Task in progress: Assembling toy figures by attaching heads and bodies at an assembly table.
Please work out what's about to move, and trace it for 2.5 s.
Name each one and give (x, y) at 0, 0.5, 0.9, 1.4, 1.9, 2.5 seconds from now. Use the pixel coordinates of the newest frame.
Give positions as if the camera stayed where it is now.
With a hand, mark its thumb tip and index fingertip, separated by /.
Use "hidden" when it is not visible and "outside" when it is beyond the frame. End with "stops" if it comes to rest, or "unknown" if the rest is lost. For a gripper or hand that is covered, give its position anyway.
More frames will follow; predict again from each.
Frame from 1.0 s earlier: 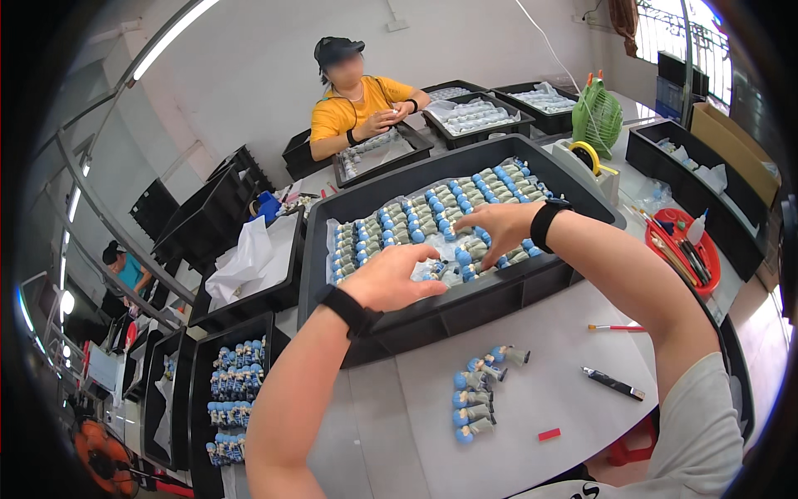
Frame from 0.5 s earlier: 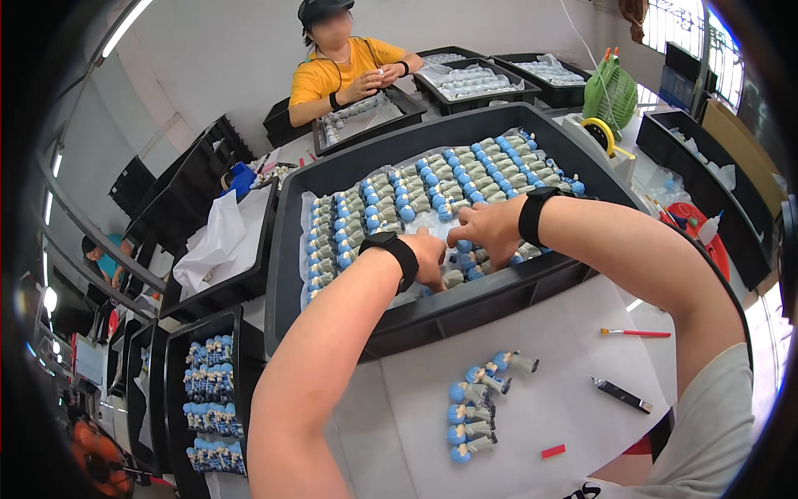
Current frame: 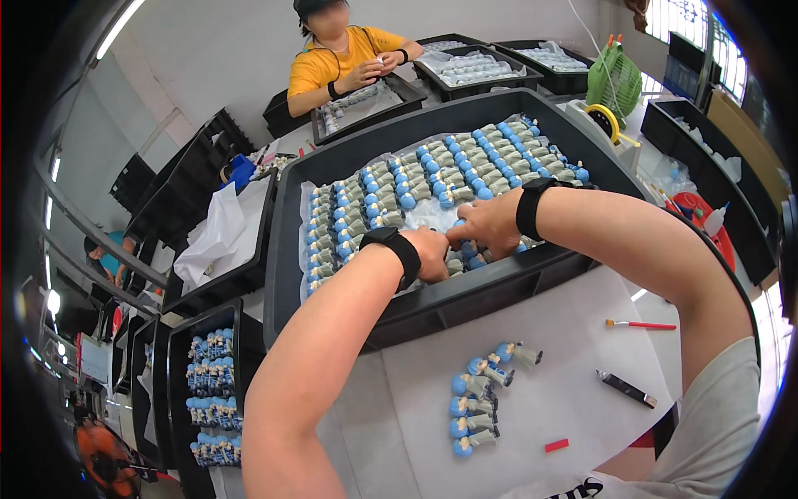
bunch of blue-headed toy figures: (475, 253) (473, 225) (561, 299) (536, 366) stops
bunch of blue-headed toy figures: (448, 267) (441, 245) (451, 338) (507, 395) (514, 424) (514, 424)
left hand: (447, 286)/(436, 263) (444, 271)/(432, 253) (444, 381)/(445, 340) (499, 428)/(513, 400) (445, 478)/(460, 478) (510, 470)/(512, 461)
right hand: (497, 264)/(458, 247) (508, 249)/(459, 217) (589, 343)/(539, 302) (559, 383)/(518, 360) (560, 453)/(556, 434) (573, 380)/(567, 362)

